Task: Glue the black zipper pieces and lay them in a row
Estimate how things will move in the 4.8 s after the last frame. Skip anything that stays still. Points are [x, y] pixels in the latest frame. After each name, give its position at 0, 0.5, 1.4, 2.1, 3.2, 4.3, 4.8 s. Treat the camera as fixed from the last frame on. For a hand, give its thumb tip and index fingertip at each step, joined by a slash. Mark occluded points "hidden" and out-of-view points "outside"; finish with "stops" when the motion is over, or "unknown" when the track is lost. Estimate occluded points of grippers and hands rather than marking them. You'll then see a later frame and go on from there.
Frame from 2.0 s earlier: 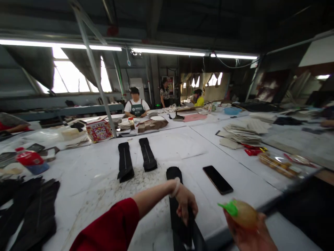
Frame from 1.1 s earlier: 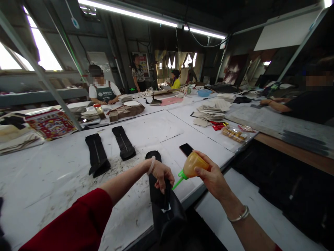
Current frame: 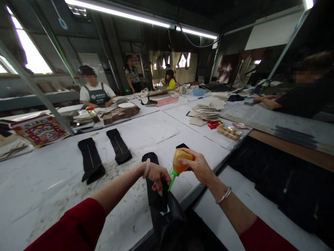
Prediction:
orange glue bottle with green nozzle: [181, 162] [184, 163] [196, 165] [202, 165] [226, 165] [233, 168] [235, 153]
black zipper piece: [159, 202] [160, 199] [161, 193] [165, 190] [171, 178] [176, 166] [171, 167]
left hand: [161, 199]/[164, 192] [161, 197]/[168, 192] [161, 188]/[165, 185] [162, 182]/[164, 179] [172, 175]/[173, 170] [177, 161]/[174, 158] [176, 155]/[168, 153]
right hand: [178, 160]/[178, 151] [182, 161]/[181, 151] [196, 161]/[191, 157] [205, 160]/[199, 158] [233, 160]/[226, 157] [241, 165]/[232, 160] [243, 150]/[237, 147]

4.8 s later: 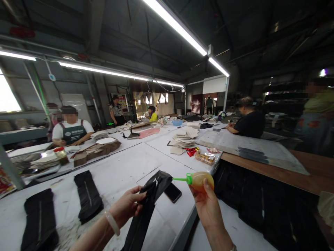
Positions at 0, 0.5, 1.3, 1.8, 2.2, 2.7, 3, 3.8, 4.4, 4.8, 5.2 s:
orange glue bottle with green nozzle: [201, 182] [196, 181] [186, 184] [178, 203] [182, 235] [169, 212] [170, 216] stops
black zipper piece: [145, 211] [144, 209] [142, 214] [137, 217] [134, 219] [130, 222] [135, 211] [142, 221] [138, 226] [142, 221] [143, 220]
right hand: [204, 178]/[202, 175] [198, 178]/[199, 175] [185, 182]/[192, 175] [188, 194]/[174, 197] [194, 228]/[179, 232] [164, 219]/[170, 207] [170, 222]/[176, 211] outside [155, 239]/[156, 245] outside/[174, 238] [163, 245]/[172, 242]

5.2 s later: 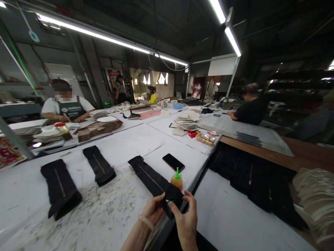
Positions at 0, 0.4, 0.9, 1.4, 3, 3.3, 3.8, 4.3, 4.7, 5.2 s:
orange glue bottle with green nozzle: [176, 181] [176, 181] [176, 181] [176, 181] [182, 183] [204, 166] [186, 168] [175, 167] [171, 166] [170, 165]
black zipper piece: [156, 183] [152, 184] [148, 190] [150, 189] [147, 190] [148, 195] [148, 200] stops
left hand: [166, 194]/[165, 190] [166, 197]/[163, 192] [157, 213]/[157, 200] [157, 210]/[160, 198] [146, 212]/[154, 204] [147, 200]/[151, 193] [148, 202]/[153, 197] [147, 201]/[152, 196] [147, 201]/[153, 194] [149, 198]/[155, 192]
right hand: [174, 199]/[181, 198] [169, 196]/[168, 188] [156, 206]/[156, 210] [153, 205]/[154, 195] [181, 185]/[180, 175] [208, 159]/[201, 159] [191, 163]/[186, 157] [174, 169]/[173, 154] [169, 171]/[168, 154] [168, 169]/[166, 153]

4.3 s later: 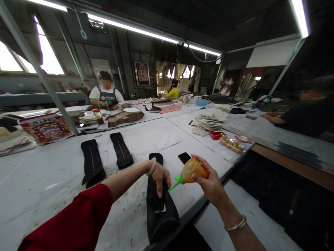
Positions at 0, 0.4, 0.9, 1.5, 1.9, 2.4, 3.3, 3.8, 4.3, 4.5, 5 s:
orange glue bottle with green nozzle: [193, 171] [188, 169] [187, 167] [191, 169] [197, 171] [204, 171] [221, 172] [226, 173] [232, 177] [234, 178] [236, 181]
black zipper piece: [159, 198] [160, 197] [160, 197] [161, 197] [161, 197] [163, 194] [169, 185] [172, 183] [175, 178] [177, 177] [180, 171]
left hand: [158, 199]/[164, 194] [158, 198]/[165, 193] [160, 197]/[167, 191] [161, 198]/[166, 194] [160, 196]/[165, 190] [160, 191]/[164, 185] [168, 182]/[168, 178] [171, 177]/[169, 173] [174, 173]/[173, 170] [176, 172]/[174, 169] [178, 167]/[176, 165]
right hand: [192, 173]/[193, 156] [186, 175]/[186, 154] [185, 172]/[184, 153] [191, 172]/[186, 155] [199, 173]/[192, 157] [208, 172]/[199, 159] [226, 170]/[216, 161] [233, 171]/[226, 159] [238, 175]/[232, 162] [240, 177]/[235, 163] [242, 181]/[236, 167]

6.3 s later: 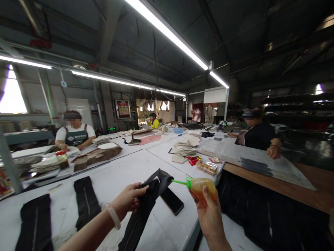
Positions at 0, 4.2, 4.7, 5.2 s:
orange glue bottle with green nozzle: [202, 189] hidden hidden [172, 219]
black zipper piece: [144, 208] [111, 184] stops

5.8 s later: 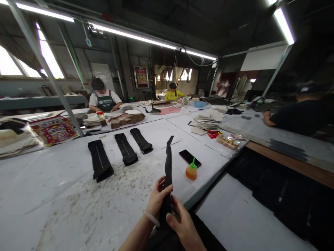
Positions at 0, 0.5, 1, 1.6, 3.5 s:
black zipper piece: [168, 181] [170, 189] [174, 184] [173, 182] hidden
left hand: [171, 186]/[165, 177] [172, 189]/[177, 194] [175, 187]/[184, 192] [175, 186]/[183, 190] unknown
right hand: [167, 215]/[168, 196] [178, 206]/[176, 197] [179, 216]/[178, 205] [179, 206]/[179, 204] unknown

